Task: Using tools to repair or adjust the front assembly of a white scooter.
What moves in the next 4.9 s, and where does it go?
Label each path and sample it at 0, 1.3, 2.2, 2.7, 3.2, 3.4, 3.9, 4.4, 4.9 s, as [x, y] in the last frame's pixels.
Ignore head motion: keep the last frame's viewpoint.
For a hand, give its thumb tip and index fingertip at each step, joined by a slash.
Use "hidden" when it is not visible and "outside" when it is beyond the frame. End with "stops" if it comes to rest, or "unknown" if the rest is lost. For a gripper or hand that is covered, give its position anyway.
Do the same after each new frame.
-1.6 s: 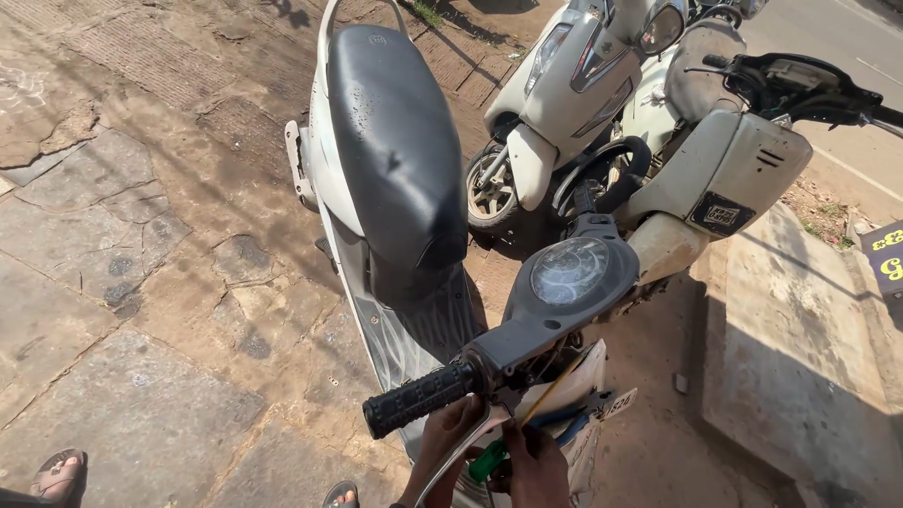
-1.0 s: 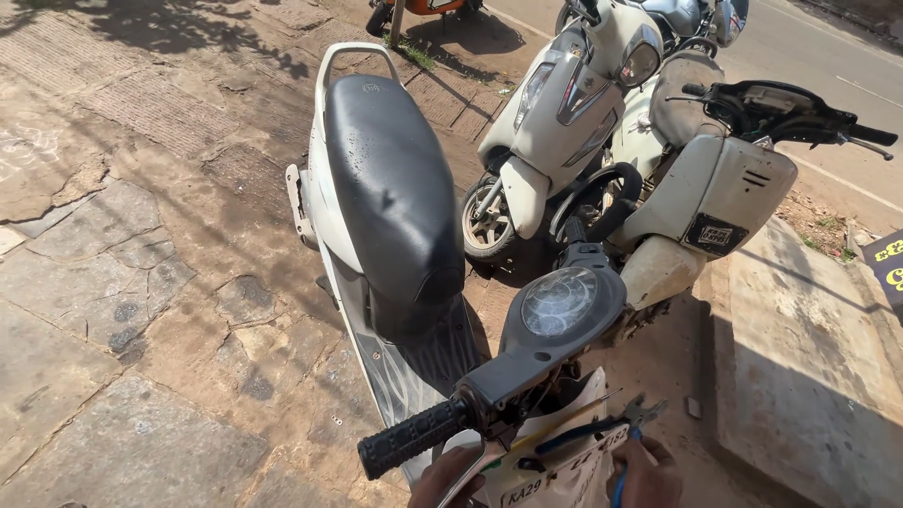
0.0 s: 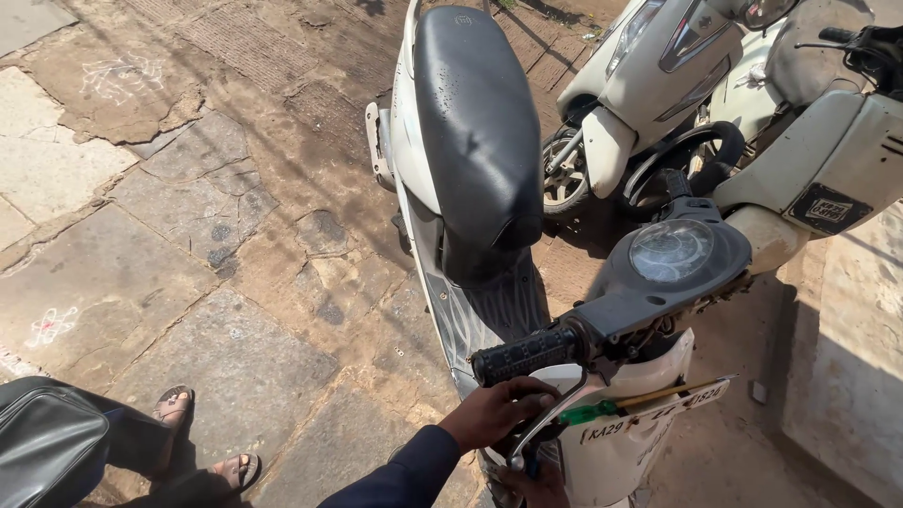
blue-handled pliers: [531, 459] [562, 441] [584, 433] [548, 443] [552, 444] [582, 443] [544, 450] [542, 447] [574, 441]
left hand: [544, 400]/[549, 401] [551, 396]/[570, 382] [545, 387]/[559, 374] [549, 382]/[557, 371] [558, 378]/[562, 364] [557, 382]/[564, 371] [560, 374]/[564, 367] [554, 370]/[558, 361] [560, 377]/[564, 371]
right hand: [500, 461]/[506, 431] [518, 468]/[575, 419] [565, 477]/[597, 414] [511, 471]/[554, 435] [514, 470]/[552, 436] [559, 492]/[594, 433] [509, 478]/[551, 437] [489, 467]/[542, 425] [545, 481]/[582, 430]

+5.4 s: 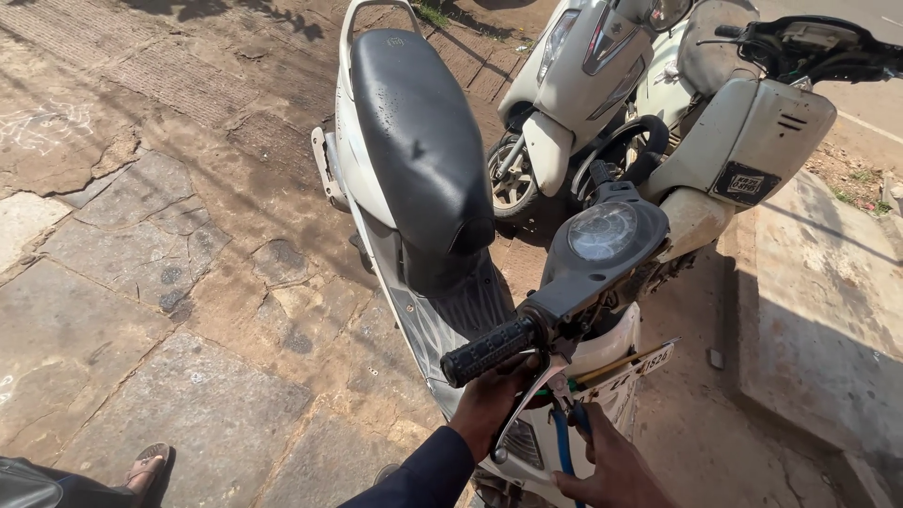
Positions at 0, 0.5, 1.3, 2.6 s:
blue-handled pliers: [567, 423] [558, 419] [555, 422] [567, 404]
left hand: [530, 358]/[542, 362] [527, 365]/[535, 367] [529, 364]/[530, 359] [513, 369]/[527, 366]
right hand: [546, 469]/[569, 420] [537, 469]/[562, 410] [530, 466]/[563, 414] [568, 466]/[587, 410]

